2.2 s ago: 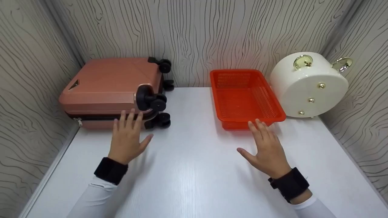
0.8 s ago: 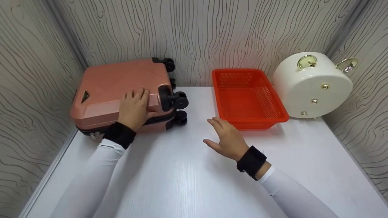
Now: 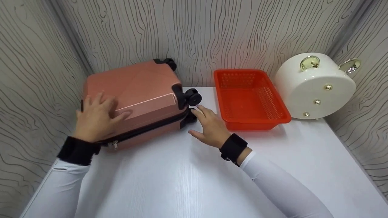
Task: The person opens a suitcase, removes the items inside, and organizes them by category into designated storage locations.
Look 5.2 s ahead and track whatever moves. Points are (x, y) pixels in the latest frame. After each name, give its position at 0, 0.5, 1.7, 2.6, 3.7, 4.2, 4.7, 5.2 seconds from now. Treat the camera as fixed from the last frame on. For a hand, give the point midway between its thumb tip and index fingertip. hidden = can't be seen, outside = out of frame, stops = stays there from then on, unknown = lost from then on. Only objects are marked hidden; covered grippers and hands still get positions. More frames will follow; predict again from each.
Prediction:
pink hard-shell suitcase: (136, 102) (135, 103) (152, 109) (166, 109) stops
left hand: (131, 112) (121, 117) (116, 113) (143, 127) (173, 161) stops
right hand: (195, 125) (180, 111) (168, 134) (201, 125) (219, 141) (218, 141) (219, 153) (200, 162)

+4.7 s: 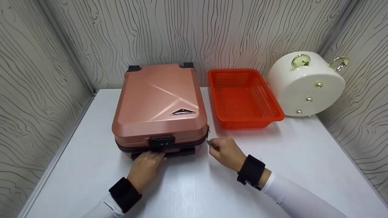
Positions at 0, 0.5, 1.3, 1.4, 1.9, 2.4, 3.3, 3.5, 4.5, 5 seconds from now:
left hand: (171, 160) (171, 161) (171, 162) (173, 163) (177, 163) (173, 162) (147, 167) (135, 169) (117, 144) (118, 135)
right hand: (214, 153) (196, 162) (181, 160) (184, 152) (180, 127) (178, 128) (179, 128) (179, 128) stops

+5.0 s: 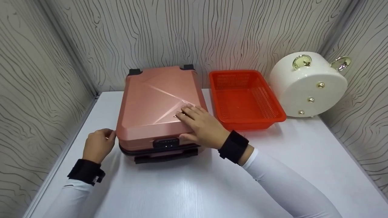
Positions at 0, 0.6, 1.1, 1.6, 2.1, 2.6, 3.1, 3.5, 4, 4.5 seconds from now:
pink hard-shell suitcase: (162, 113) (163, 112) (159, 115) (150, 117) (147, 119) (148, 120) (148, 120) (149, 117) (153, 119) (153, 118)
left hand: (120, 137) (131, 124) (141, 137) (159, 147) (162, 143) (119, 111) (116, 113) (120, 126) (137, 142) (139, 146)
right hand: (183, 130) (191, 132) (200, 124) (203, 113) (199, 111) (173, 148) (173, 151) (192, 134) (207, 113) (205, 142)

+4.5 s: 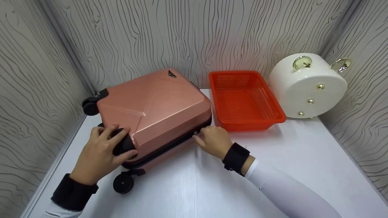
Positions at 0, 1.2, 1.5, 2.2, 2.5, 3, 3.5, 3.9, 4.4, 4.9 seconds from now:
pink hard-shell suitcase: (153, 117) (155, 117) (155, 117) (155, 117) (156, 117) (155, 115) (156, 112) (158, 111) (161, 110) (161, 110)
left hand: (138, 146) (149, 145) (150, 146) (130, 123) (124, 112) (125, 115) (145, 127) (137, 129) (141, 129) (142, 129)
right hand: (204, 142) (186, 161) (171, 174) (168, 152) (165, 148) (174, 139) (197, 119) (189, 135) (205, 119) (212, 132)

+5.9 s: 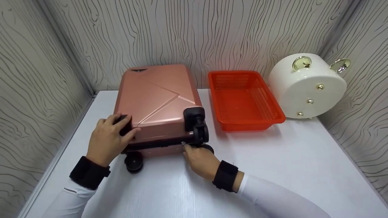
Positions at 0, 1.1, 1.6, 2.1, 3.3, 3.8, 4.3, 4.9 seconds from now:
left hand: (140, 128) (142, 128) (157, 147) (168, 159) (124, 165) (118, 144) (117, 144) (154, 136)
right hand: (190, 157) (184, 130) (197, 120) (198, 121) (198, 121) (198, 121) (196, 121) (206, 132)

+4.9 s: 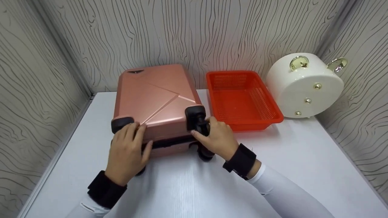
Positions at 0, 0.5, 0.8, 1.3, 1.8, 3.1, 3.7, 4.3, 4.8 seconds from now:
pink hard-shell suitcase: (158, 110) (157, 110) (155, 110) (152, 106) (148, 105) (132, 105) (133, 112) (135, 116) (135, 116)
left hand: (152, 137) (158, 137) (165, 137) (155, 129) (134, 124) (82, 121) (72, 136) (74, 145) (75, 148)
right hand: (204, 133) (203, 131) (199, 131) (187, 121) (189, 134) (198, 147) (202, 146) stops

